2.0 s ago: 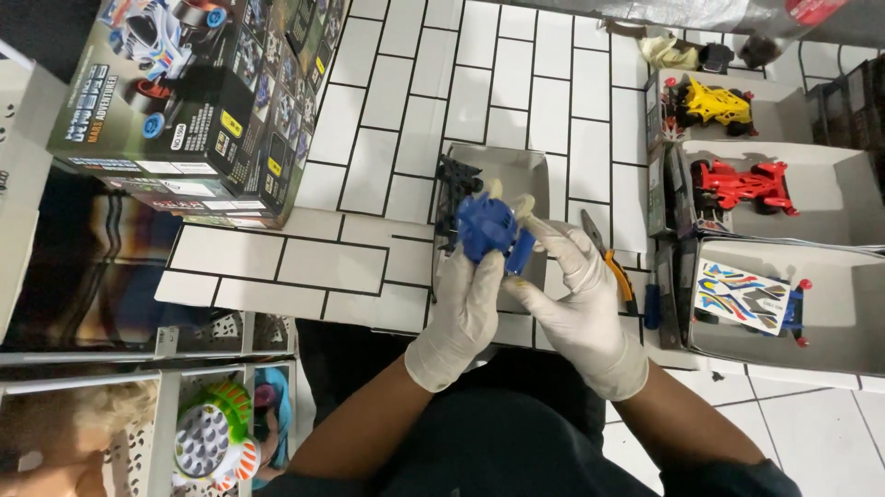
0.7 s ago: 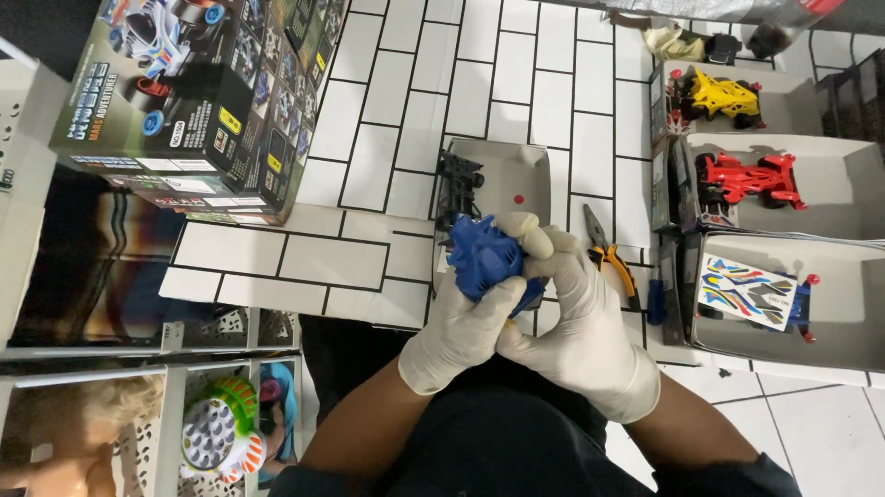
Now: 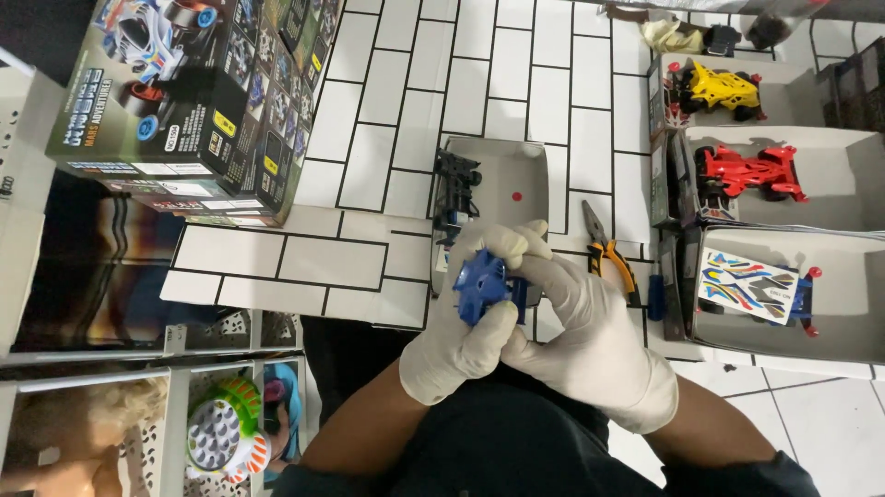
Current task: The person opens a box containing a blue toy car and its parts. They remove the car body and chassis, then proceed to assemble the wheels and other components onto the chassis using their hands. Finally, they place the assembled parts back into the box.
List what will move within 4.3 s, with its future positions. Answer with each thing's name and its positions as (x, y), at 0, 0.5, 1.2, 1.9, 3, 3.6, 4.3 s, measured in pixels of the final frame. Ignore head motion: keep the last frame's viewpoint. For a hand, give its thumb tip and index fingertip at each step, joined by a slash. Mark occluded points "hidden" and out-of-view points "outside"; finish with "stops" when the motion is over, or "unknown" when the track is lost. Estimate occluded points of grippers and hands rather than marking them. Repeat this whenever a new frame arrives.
blue toy car body: (481, 284) (473, 285) (484, 274) (494, 172) (506, 181) stops
small blue spoiler: (520, 297) (526, 306) (530, 303) (544, 223) (500, 243) stops
black toy car chassis: (455, 191) (455, 191) (455, 191) (455, 191) (487, 165) (510, 238) (472, 224)
small black tire: hidden hidden hidden hidden hidden (530, 211) (550, 223)
left hand: (514, 304)/(517, 254) (512, 301)/(514, 265) (516, 292)/(512, 254) (520, 196)/(492, 166) (484, 208)/(451, 173) (508, 222)/(494, 200) (468, 201)/(436, 158)
right hand: (501, 323)/(509, 257) (499, 327)/(506, 269) (509, 322)/(526, 298) (531, 230)/(531, 209) (528, 244)/(530, 230) (517, 216)/(519, 203) (553, 224)/(542, 212)

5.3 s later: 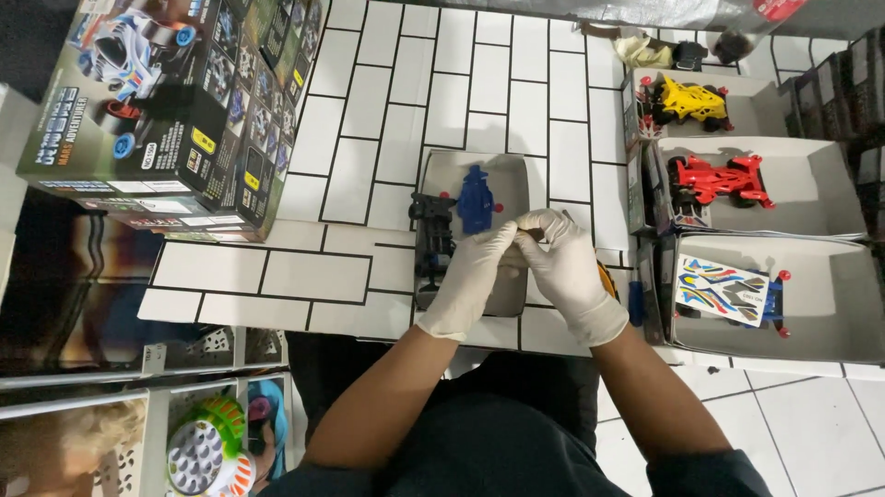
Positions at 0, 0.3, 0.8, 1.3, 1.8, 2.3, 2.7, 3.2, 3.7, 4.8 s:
black toy car chassis: (433, 237) (433, 237) (431, 241) (422, 239) (479, 219) (480, 228) (466, 241) stops
small black tire: (532, 233) (525, 220) (500, 230) (504, 226) stops
small black tire: hidden hidden hidden hidden (501, 177) (504, 164) (501, 229) (485, 235) hidden (512, 227)
thin metal axle: hidden hidden hidden hidden hidden hidden hidden (485, 238) (478, 226) (468, 204)
left hand: (520, 220)/(527, 233) (511, 209)/(519, 227) (419, 227)/(396, 217) (439, 248)/(413, 222) (476, 218)/(477, 209) (465, 223)/(461, 203) (504, 245)/(506, 207) (485, 243)/(484, 223) (442, 205)/(450, 199) (489, 211)/(495, 204)
right hand: (513, 232)/(514, 228) (524, 219)/(514, 216) (512, 228)/(505, 224) (416, 220)/(425, 200) (468, 191)/(475, 178) (487, 180)/(486, 150) (492, 238)/(499, 214) (487, 232)/(483, 248) (488, 237)/(491, 246) (483, 235)/(486, 218)

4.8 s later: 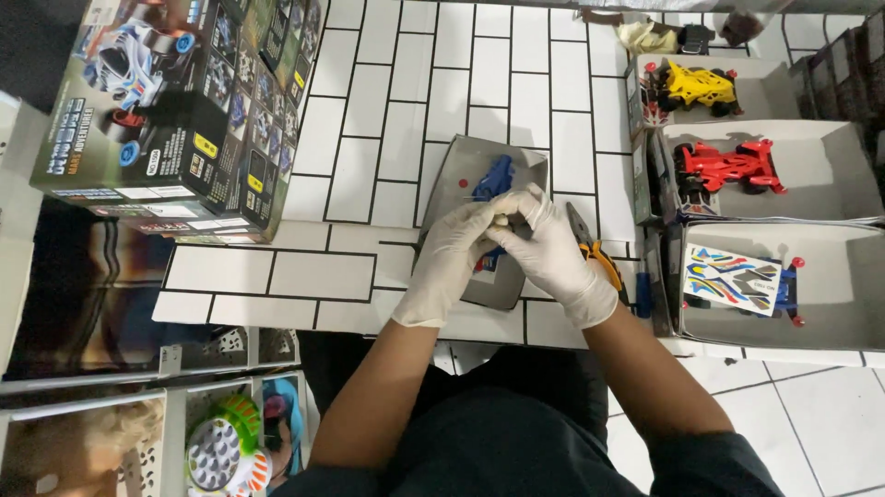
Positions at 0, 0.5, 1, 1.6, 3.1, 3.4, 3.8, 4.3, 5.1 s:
black toy car chassis: (466, 236) (466, 236) (466, 236) (466, 236) (466, 236) (466, 236) (460, 230) (467, 200) (459, 213)
gray cardboard box tray: (485, 221) (485, 221) (485, 221) (485, 221) (473, 229) stops
left hand: (491, 205)/(498, 198) (495, 203)/(500, 201) (489, 195)/(492, 201) (490, 192)/(492, 202) (419, 226)/(410, 188) (446, 242)/(435, 227) (461, 251)/(446, 245) (475, 224)/(465, 224) (488, 227)/(467, 235)
right hand: (486, 230)/(489, 212) (488, 213)/(487, 206) (488, 214)/(489, 204) (483, 210)/(488, 204) (521, 224)/(514, 195) (497, 257)/(489, 239) (504, 264)/(504, 260) (495, 250)/(499, 211) (497, 274)/(496, 256)

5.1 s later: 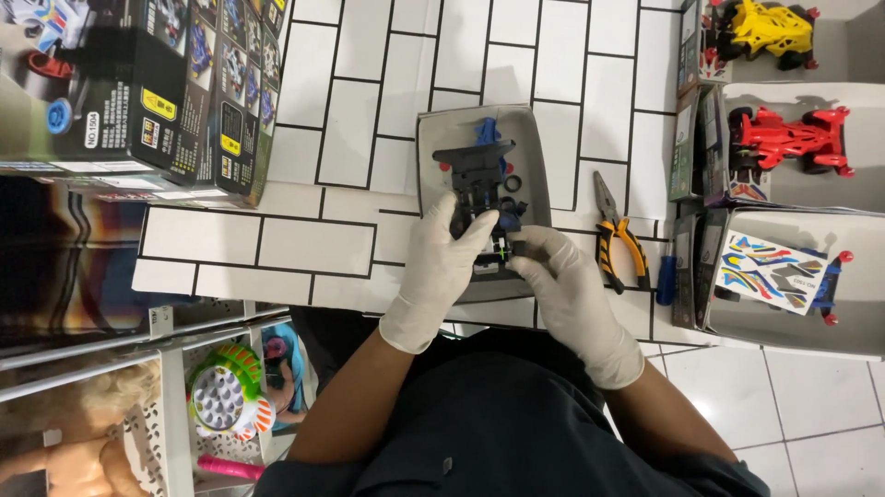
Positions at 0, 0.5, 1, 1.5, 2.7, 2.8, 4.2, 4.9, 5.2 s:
black toy car chassis: (480, 204) (457, 196) (470, 218) (470, 218) (479, 217) (479, 217) (495, 266) (498, 275) (497, 275)
small black tire: (521, 248) (565, 250) (537, 251) hidden (520, 252) (503, 282) stops
left hand: (509, 213)/(483, 219) (479, 211)/(443, 189) (534, 242)/(522, 266) (531, 242)/(540, 258) (474, 217)/(454, 190) (472, 221)/(455, 202) (520, 249)/(515, 219) (500, 241)/(502, 224) (498, 235)/(503, 220)
right hand: (514, 262)/(514, 240) (545, 266)/(547, 232) (536, 253)/(540, 234) (524, 253)/(529, 232) (530, 250)/(524, 230) (537, 245)/(524, 225) (518, 268)/(529, 212) (541, 256)/(542, 249) (543, 250)/(533, 244)

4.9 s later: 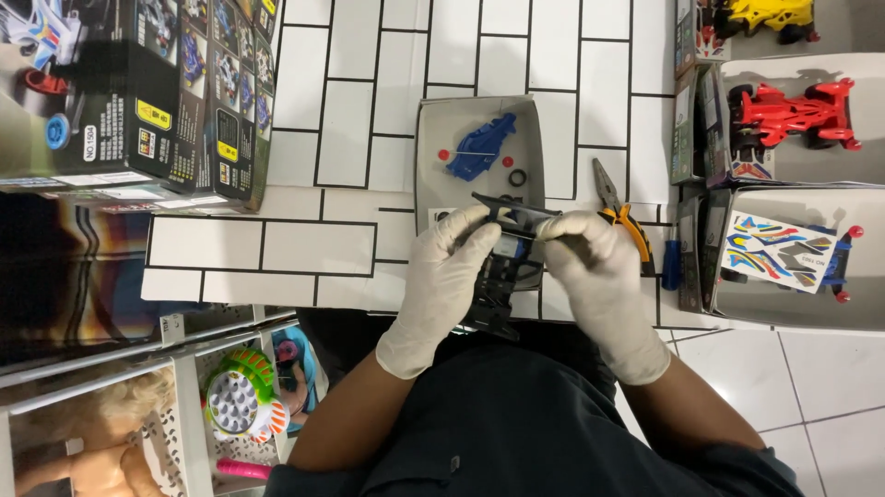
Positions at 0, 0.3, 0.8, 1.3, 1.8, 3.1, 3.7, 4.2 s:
black toy car chassis: (498, 266) (497, 265) (425, 234) (476, 262) (448, 287) (473, 241) (440, 252) (440, 252)
thin metal axle with wheel: (523, 236) (527, 238) (603, 194) (531, 240) (488, 257) hidden (545, 214) (519, 204)
left hand: (499, 232)/(500, 216) (496, 227)/(500, 211) (409, 197)/(409, 174) (511, 252)/(488, 201) (510, 272)/(499, 222) (502, 227)/(490, 176) (348, 159)/(326, 136) (453, 195)/(455, 176)
right hand: (540, 246)/(541, 239) (542, 239)/(532, 235) (626, 209)/(613, 205) (513, 224)/(501, 210) (490, 239)/(491, 236) (504, 233)/(487, 181) (549, 215)/(539, 211) (510, 210)/(517, 203)

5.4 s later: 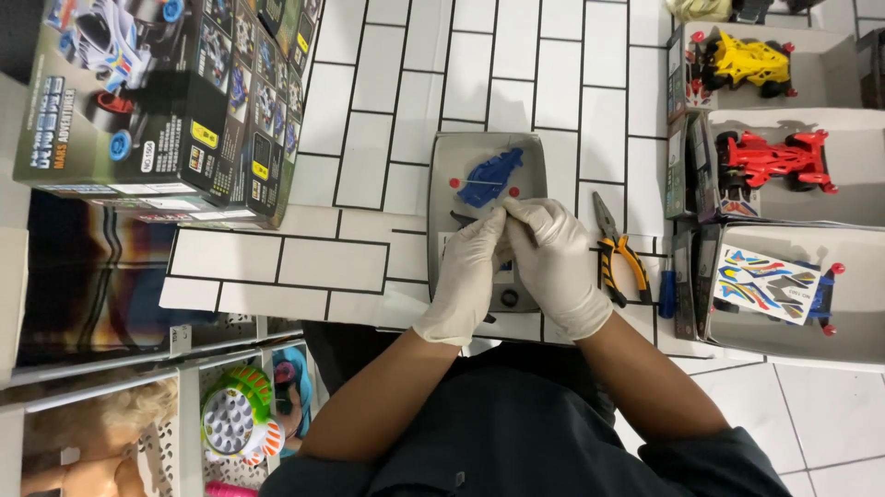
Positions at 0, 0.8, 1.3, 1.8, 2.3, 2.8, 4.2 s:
black toy car chassis: (470, 242) (470, 242) (470, 242) (458, 267) (464, 268) (481, 236) (487, 245)
thin metal axle with wheel: (501, 202) (495, 221) (493, 232) (496, 232) (500, 231) (504, 230) hidden
left hand: (506, 203)/(517, 208) (480, 177)/(503, 190) (413, 214)/(421, 189) (452, 259)/(442, 226) (470, 281)/(452, 231) (486, 262)/(481, 215) (469, 206)/(487, 197)
right hand: (509, 212)/(508, 205) (521, 190)/(510, 181) (504, 230)/(488, 215) (467, 244)/(466, 234) (463, 242)/(472, 237) (494, 226)/(496, 217) (594, 263)/(632, 243)

